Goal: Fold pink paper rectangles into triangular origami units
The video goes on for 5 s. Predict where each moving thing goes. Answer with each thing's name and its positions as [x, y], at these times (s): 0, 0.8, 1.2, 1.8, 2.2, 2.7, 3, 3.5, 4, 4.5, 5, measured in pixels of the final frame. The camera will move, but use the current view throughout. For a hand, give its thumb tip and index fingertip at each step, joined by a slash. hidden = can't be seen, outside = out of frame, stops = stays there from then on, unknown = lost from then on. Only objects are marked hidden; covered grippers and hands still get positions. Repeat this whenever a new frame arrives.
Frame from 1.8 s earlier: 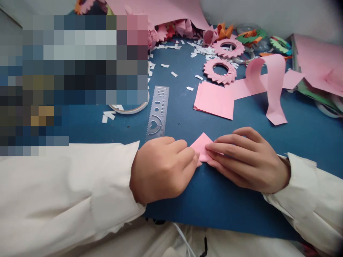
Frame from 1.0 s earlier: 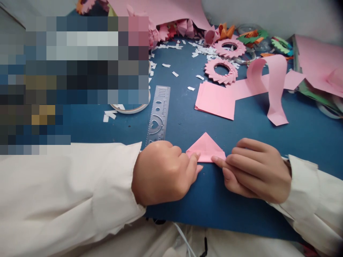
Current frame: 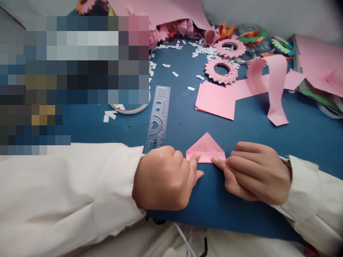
left hand: [200, 173]/[198, 158] [201, 172]/[194, 161] [197, 170]/[193, 161] [191, 166]/[189, 163] [191, 168]/[190, 164] [192, 168]/[192, 164] [193, 167]/[192, 162] [191, 171]/[189, 160] [195, 175]/[189, 164] [198, 169]/[191, 161] [194, 170]/[192, 165]
right hand: [224, 170]/[221, 172] [222, 171]/[220, 171] [220, 171]/[213, 165] [223, 167]/[235, 176] [221, 168]/[217, 162] [221, 165]/[222, 167] [220, 167]/[218, 165] [216, 176]/[202, 159] [213, 185]/[198, 162] [221, 174]/[220, 173] [215, 167]/[212, 160]

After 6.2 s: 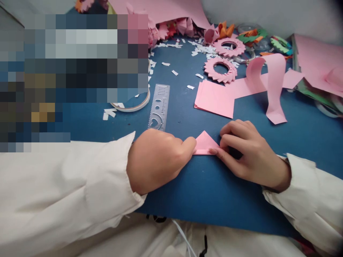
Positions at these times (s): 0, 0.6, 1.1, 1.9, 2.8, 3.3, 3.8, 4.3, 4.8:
left hand: [187, 148]/[176, 156] [188, 148]/[177, 156] [187, 166]/[189, 156] [202, 183]/[205, 159] [204, 167]/[206, 149] [203, 175]/[195, 169] [202, 173]/[203, 161] stops
right hand: [215, 149]/[224, 152] [215, 150]/[231, 155] [224, 158]/[223, 161] [219, 160]/[212, 154] [219, 147]/[219, 144] [221, 158]/[214, 156] [220, 142]/[222, 143] stops

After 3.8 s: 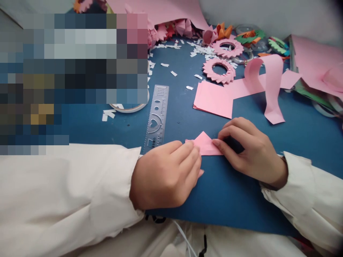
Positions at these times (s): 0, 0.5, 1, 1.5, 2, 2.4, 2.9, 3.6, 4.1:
left hand: [201, 173]/[202, 161] [202, 170]/[202, 159] [200, 171]/[201, 159] [199, 168]/[191, 167] [198, 167]/[189, 168] [203, 168]/[199, 160] [201, 167]/[198, 160] [201, 162]/[195, 157] [200, 159]/[194, 156]
right hand: [219, 142]/[221, 143] [217, 143]/[221, 144] [218, 144]/[221, 144] [216, 171]/[208, 158] [214, 172]/[220, 164] [221, 166]/[232, 170] [217, 173]/[210, 160] [212, 163]/[208, 152] [216, 158]/[230, 165]

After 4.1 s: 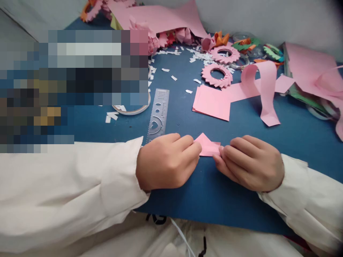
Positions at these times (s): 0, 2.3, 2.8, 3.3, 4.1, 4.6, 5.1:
pink folded origami paper: [205, 146] [210, 153] [209, 152] [212, 153] [213, 159] [211, 167] [208, 171]
right hand: [214, 159]/[227, 166] [220, 154]/[221, 154] [219, 155]/[219, 154] [228, 158]/[221, 157] [235, 163]/[229, 166] [227, 169]/[222, 168] [219, 161]/[214, 165]

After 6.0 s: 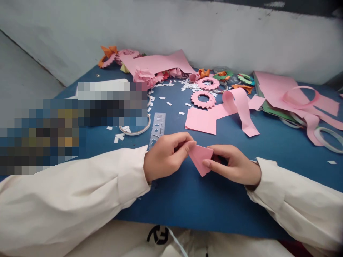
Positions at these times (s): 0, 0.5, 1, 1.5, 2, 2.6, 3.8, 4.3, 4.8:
pink folded origami paper: [201, 158] [198, 148] [196, 146] stops
left hand: [196, 144]/[193, 154] [191, 147]/[186, 156] [186, 146]/[185, 145] [190, 157]/[187, 144] [190, 156]/[187, 144] [189, 154]/[184, 150] [188, 153]/[186, 149] [188, 155]/[186, 150] [186, 154]/[184, 153]
right hand: [206, 162]/[210, 167] [209, 150]/[209, 152] [207, 148]/[212, 152] [208, 151]/[207, 150] [203, 161]/[203, 149] [203, 162]/[200, 147] [204, 162]/[211, 160] [202, 159]/[207, 145] [204, 159]/[203, 150]

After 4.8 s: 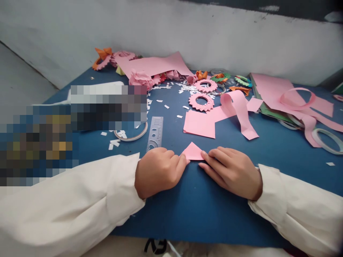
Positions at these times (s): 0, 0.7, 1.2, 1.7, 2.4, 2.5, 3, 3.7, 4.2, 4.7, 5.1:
left hand: [184, 160]/[182, 160] [188, 161]/[177, 166] [185, 158]/[177, 156] [182, 158]/[174, 161] [182, 153]/[182, 150] [182, 155]/[183, 152] [179, 157]/[184, 153] [183, 156]/[184, 157] [184, 162]/[182, 157] [183, 162]/[175, 166] [184, 161]/[175, 165]
right hand: [204, 166]/[202, 156] [205, 162]/[202, 158] [205, 161]/[200, 153] [206, 161]/[201, 158] [206, 157]/[204, 157] [206, 157]/[205, 158] [206, 157]/[203, 157] [207, 157]/[203, 156] [206, 160]/[199, 154] [206, 162]/[202, 159] [204, 163]/[204, 159]

